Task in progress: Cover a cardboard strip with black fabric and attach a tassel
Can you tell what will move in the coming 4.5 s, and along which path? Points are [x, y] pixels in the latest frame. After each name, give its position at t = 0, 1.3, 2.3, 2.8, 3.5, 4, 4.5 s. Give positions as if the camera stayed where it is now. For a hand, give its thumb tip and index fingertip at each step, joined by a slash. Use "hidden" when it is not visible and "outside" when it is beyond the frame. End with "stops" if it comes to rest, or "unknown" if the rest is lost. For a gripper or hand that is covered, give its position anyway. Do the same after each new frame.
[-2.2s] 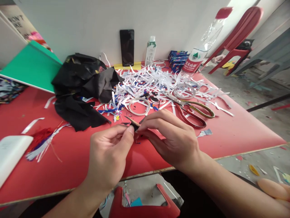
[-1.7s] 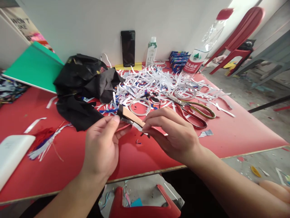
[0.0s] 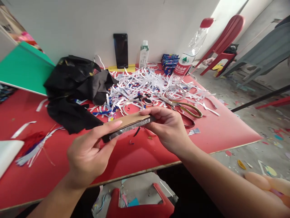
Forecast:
cardboard strip with black fabric: [128, 125] [126, 122] [122, 121] [119, 122] [128, 122] [120, 131] [140, 126]
white tape backing strip: hidden [126, 115] [122, 115] [120, 115] [131, 114] [124, 124] [138, 122]
left hand: [120, 138]/[108, 121] [114, 116]/[109, 108] [130, 124]/[126, 120] [128, 123]/[121, 120] [132, 125]/[130, 117] [123, 119]/[117, 120] [135, 128]/[128, 128]
right hand: [138, 122]/[140, 115] [130, 128]/[133, 129] [130, 129]/[124, 122] [126, 130]/[130, 110] [133, 123]/[137, 130] [135, 133]/[131, 116] [141, 115]/[146, 108]

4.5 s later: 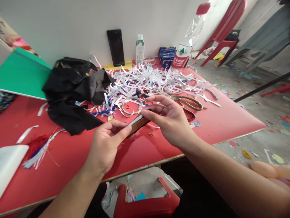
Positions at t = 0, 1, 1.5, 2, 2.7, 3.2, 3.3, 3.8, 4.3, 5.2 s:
cardboard strip with black fabric: [138, 123] [143, 137] [135, 126] [132, 123] [133, 124] [133, 124] [131, 125] [131, 128] [132, 124] [130, 127]
white tape backing strip: [136, 119] [138, 141] [146, 139] hidden hidden hidden hidden hidden hidden hidden
left hand: [134, 125]/[127, 126] [133, 125]/[131, 129] [132, 125]/[134, 126] [130, 128]/[136, 134] [129, 128]/[135, 132] [130, 132]/[138, 133] [129, 130]/[136, 133] [128, 127]/[132, 129] [129, 127]/[136, 128] [130, 129]/[132, 131]
right hand: [139, 112]/[144, 104] [134, 128]/[138, 116] [135, 127]/[136, 128] [136, 129]/[132, 133] [136, 129]/[135, 135] [135, 132]/[133, 137] [136, 131]/[133, 137] [133, 133]/[134, 136] [137, 129]/[134, 138] [138, 130]/[133, 137]

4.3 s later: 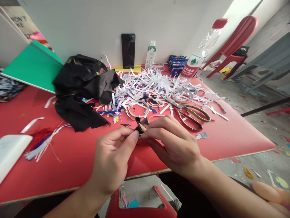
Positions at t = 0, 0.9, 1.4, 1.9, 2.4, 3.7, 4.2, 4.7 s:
cardboard strip with black fabric: [141, 127] [140, 131] [130, 124] [136, 124] [101, 104] [137, 122] [138, 124] [135, 122]
white tape backing strip: hidden hidden [130, 129] [136, 142] [156, 127] hidden hidden hidden
left hand: [138, 131]/[145, 132] [139, 132]/[142, 134] [115, 114]/[115, 119] [131, 122]/[131, 130] [85, 106]/[82, 109] [129, 125]/[126, 124] [131, 122]/[118, 109] [123, 115]/[121, 109]
right hand: [146, 133]/[142, 142] [148, 134]/[143, 141] [152, 121]/[154, 124] [136, 135]/[129, 132] [155, 117]/[154, 121] [143, 129]/[145, 125] [142, 131]/[143, 130] [144, 127]/[144, 127]

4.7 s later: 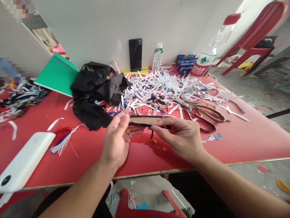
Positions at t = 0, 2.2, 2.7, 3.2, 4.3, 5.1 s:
cardboard strip with black fabric: [144, 122] [132, 123] [117, 112] [140, 125] [151, 141] [127, 128]
left hand: [133, 115]/[130, 110] [148, 124]/[139, 128] [116, 91]/[129, 103] [146, 109]/[151, 115] [150, 117]/[145, 121] [132, 118]/[127, 114]

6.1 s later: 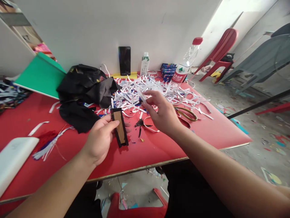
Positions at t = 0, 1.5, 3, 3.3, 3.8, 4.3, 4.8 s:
cardboard strip with black fabric: [120, 127] [136, 139] [137, 139] [137, 139] [135, 137] [136, 140] [137, 142]
thin roll of white tape: [145, 100] [148, 123] [148, 123] [149, 123] [148, 123] [148, 125] [149, 126]
left hand: [122, 120]/[124, 117] [134, 120]/[135, 123] [131, 120]/[137, 120] [132, 120]/[138, 119] [137, 126]/[137, 121] [139, 127]/[139, 125] [141, 129]/[139, 125]
right hand: [144, 104]/[141, 96] [129, 125]/[138, 132] [133, 122]/[141, 128] [134, 121]/[142, 127] [136, 120]/[138, 127] [132, 125]/[139, 130] [133, 125]/[140, 131]

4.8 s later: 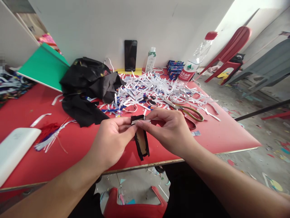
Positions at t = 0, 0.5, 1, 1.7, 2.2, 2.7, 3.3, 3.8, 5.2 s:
cardboard strip with black fabric: [141, 139] [140, 139] [141, 140] [138, 137] [136, 135] [140, 141] [138, 146] [136, 137] [134, 128]
thin roll of white tape: [155, 122] [155, 122] [155, 122] [159, 118] [161, 120] [160, 122] [162, 116] [163, 112] hidden
left hand: [146, 125]/[143, 121] [145, 125]/[142, 121] [147, 127]/[144, 121] [138, 120]/[139, 121] [137, 119]/[138, 124] [139, 120]/[136, 118] [137, 119]/[135, 121] [135, 113]/[132, 120] [135, 115]/[137, 124]
right hand: [137, 121]/[145, 127] [138, 121]/[145, 128] [138, 121]/[145, 127] [143, 117]/[141, 118] [142, 120]/[144, 124] [140, 121]/[140, 120] [141, 125]/[142, 129] [165, 103]/[154, 91] [137, 121]/[137, 124]

